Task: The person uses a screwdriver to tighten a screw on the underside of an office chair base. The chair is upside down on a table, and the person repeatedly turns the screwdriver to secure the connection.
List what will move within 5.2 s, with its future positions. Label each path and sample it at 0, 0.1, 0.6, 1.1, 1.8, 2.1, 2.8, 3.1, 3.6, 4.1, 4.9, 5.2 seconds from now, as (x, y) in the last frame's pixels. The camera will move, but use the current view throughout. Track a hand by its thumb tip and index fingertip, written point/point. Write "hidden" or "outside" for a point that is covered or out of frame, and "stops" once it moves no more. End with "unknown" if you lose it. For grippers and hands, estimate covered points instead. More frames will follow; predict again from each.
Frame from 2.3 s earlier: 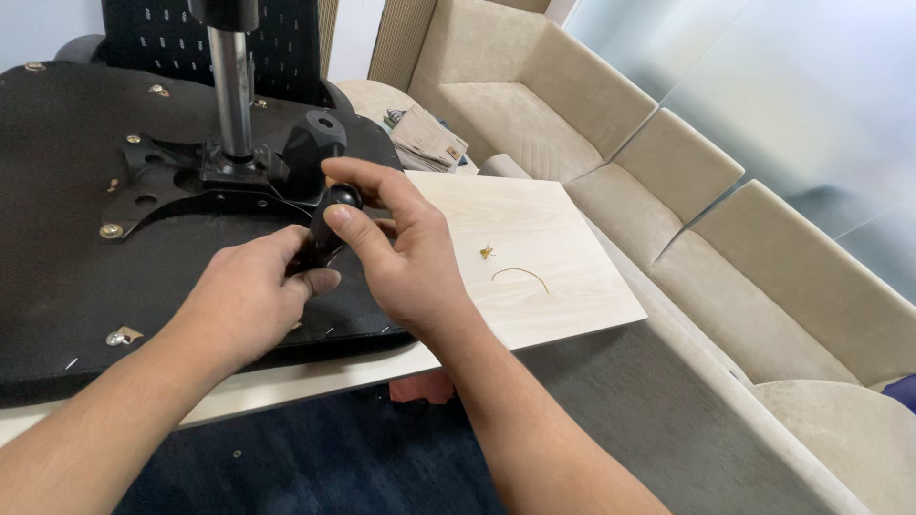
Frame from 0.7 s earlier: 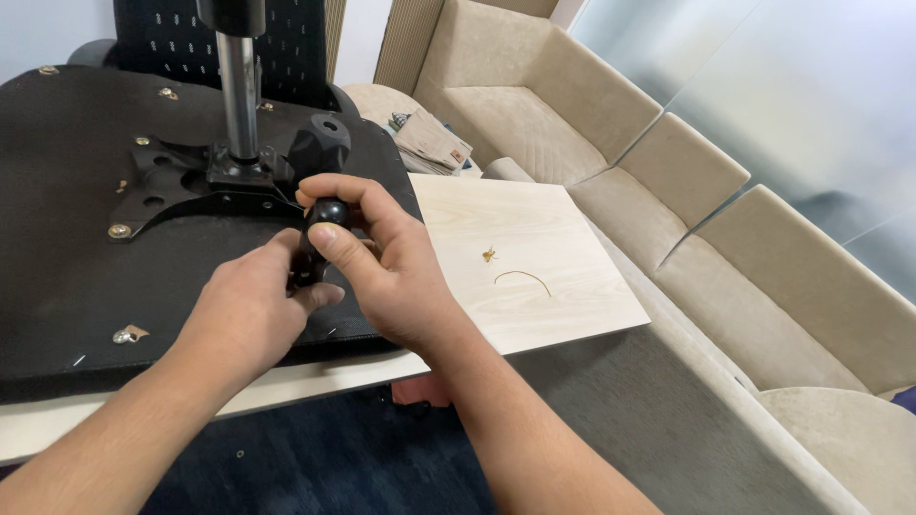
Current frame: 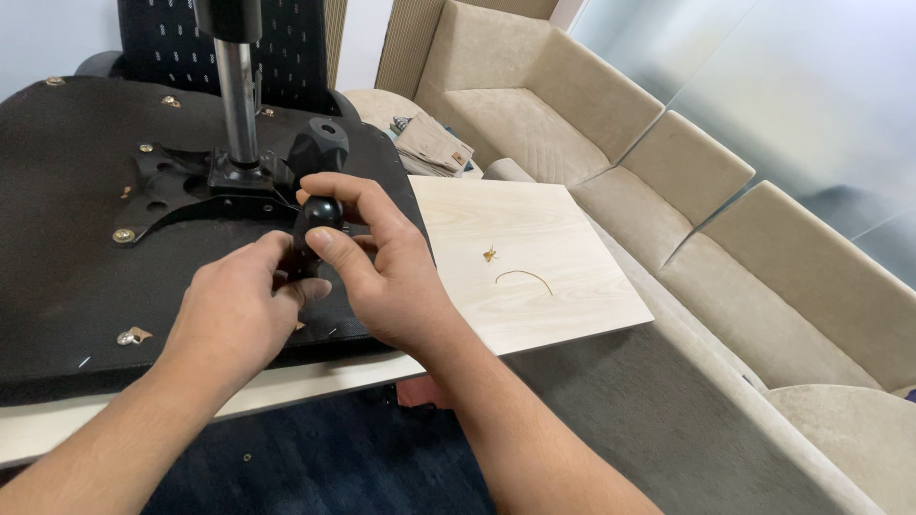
black-handled screwdriver: (306, 250) (307, 251) (307, 250) (317, 259) (291, 272) (277, 278) (293, 268) (299, 274) (301, 258) stops
left hand: (329, 283)/(302, 269) (328, 287)/(298, 277) (331, 283)/(311, 263) (255, 321)/(259, 289) (285, 352)/(287, 317) (286, 341)/(280, 332) (283, 342)/(287, 330) (307, 328)/(291, 280) (324, 273)/(288, 253) (320, 266)/(285, 242) (313, 288)/(289, 273) (313, 281)/(295, 257)
right hand: (310, 233)/(304, 178) (311, 232)/(305, 182) (309, 230)/(303, 174) (332, 226)/(319, 173) (286, 245)/(278, 208) (260, 265)/(256, 215) (305, 236)/(288, 197) (294, 234)/(292, 201) (307, 222)/(296, 191) stops

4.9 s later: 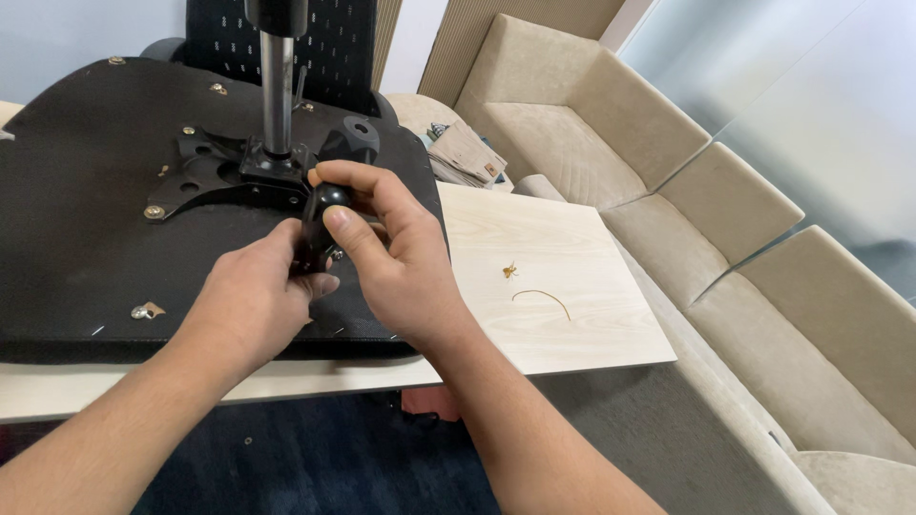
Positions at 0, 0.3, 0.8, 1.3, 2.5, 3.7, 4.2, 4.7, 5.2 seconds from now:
left hand: (335, 276)/(313, 259) (335, 269)/(321, 244) (338, 272)/(317, 266) (342, 278)/(329, 272) (347, 279)/(319, 253) (344, 275)/(309, 256) (343, 290)/(310, 255) (341, 286)/(313, 260) (331, 286)/(303, 260)
right hand: (329, 212)/(319, 174) (333, 213)/(324, 173) (323, 215)/(330, 174) (305, 227)/(319, 185) (314, 223)/(314, 186) (333, 202)/(323, 168) (310, 207)/(307, 176) (321, 209)/(286, 185) (324, 204)/(289, 180)

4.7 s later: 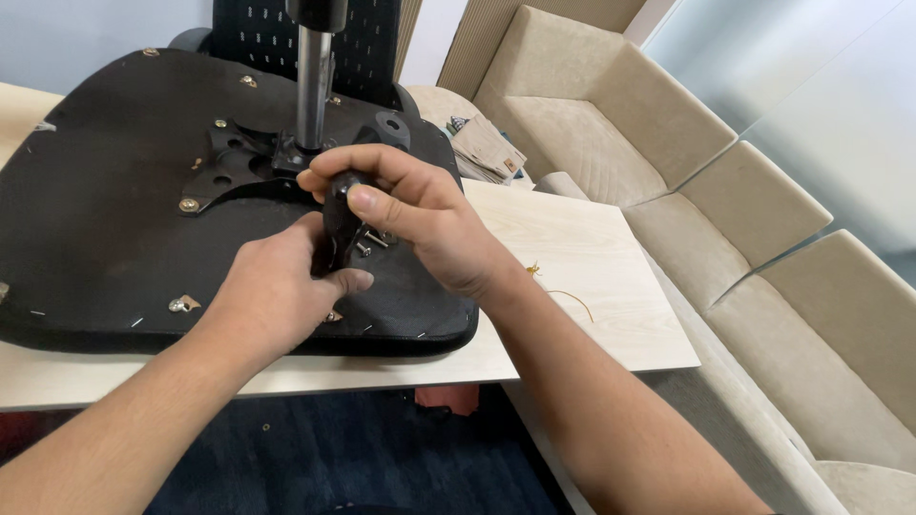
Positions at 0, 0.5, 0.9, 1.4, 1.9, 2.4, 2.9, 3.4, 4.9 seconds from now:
black-handled screwdriver: (338, 236) (340, 234) (339, 240) (355, 246) (356, 241) (351, 232) stops
left hand: (371, 274)/(342, 248) (361, 274)/(333, 248) (349, 273)/(340, 248) (371, 272)/(361, 255) (344, 264)/(358, 243) (354, 266)/(353, 237) (369, 266)/(339, 242) (361, 266)/(337, 237) (359, 264)/(345, 241)
right hand: (357, 196)/(323, 171) (359, 191)/(325, 167) (357, 193)/(321, 171) (380, 191)/(352, 183) (372, 185)/(366, 171) (358, 173)/(365, 156) (361, 172)/(345, 152) (362, 173)/(347, 153) (353, 179)/(349, 150)

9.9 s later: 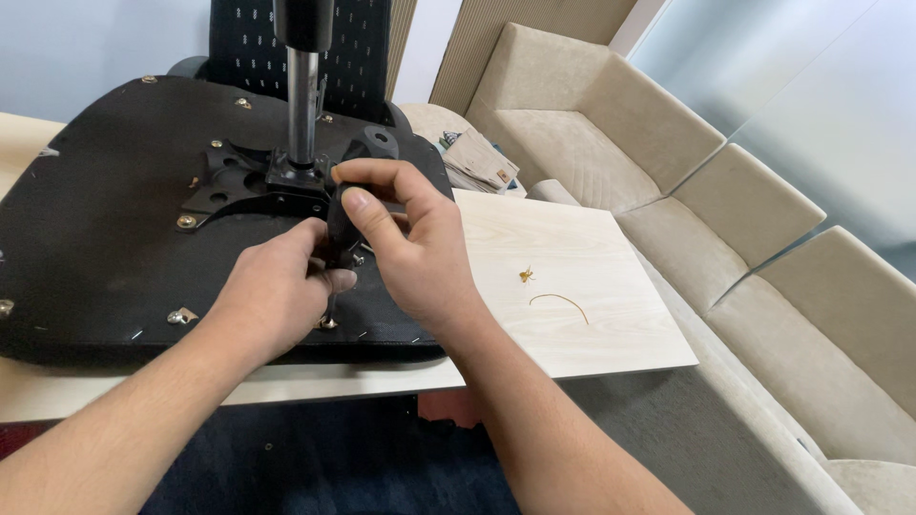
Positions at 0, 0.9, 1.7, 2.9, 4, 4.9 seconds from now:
left hand: (353, 272)/(336, 245) (359, 277)/(343, 254) (366, 280)/(343, 259) (362, 278)/(342, 255) (374, 286)/(334, 269) (358, 277)/(344, 268)
right hand: (348, 194)/(339, 171) (357, 197)/(345, 170) (362, 198)/(357, 168) (348, 198)/(346, 174) (343, 205)/(338, 178) (348, 200)/(347, 170)

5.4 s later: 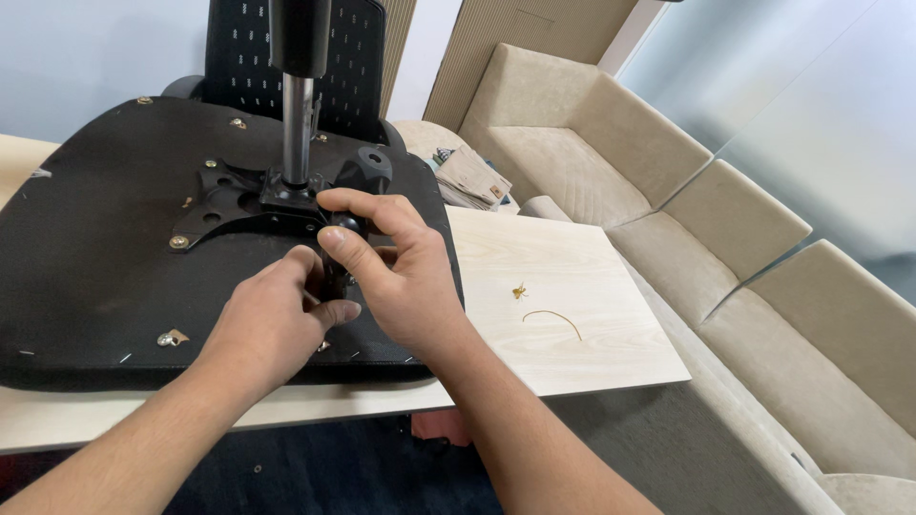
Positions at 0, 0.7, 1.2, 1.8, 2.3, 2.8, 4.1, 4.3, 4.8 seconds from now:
left hand: (355, 309)/(321, 299) (356, 305)/(324, 284) (349, 308)/(325, 286) (344, 307)/(330, 289) (348, 303)/(332, 284) (349, 301)/(333, 281) (355, 300)/(339, 290) (350, 298)/(335, 288) (348, 292)/(338, 271)
right hand: (325, 234)/(322, 202) (344, 232)/(337, 200) (342, 235)/(336, 201) (330, 244)/(333, 205) (341, 232)/(326, 198) (337, 230)/(328, 195) (328, 236)/(325, 204) (337, 230)/(329, 187) (339, 235)/(326, 201)

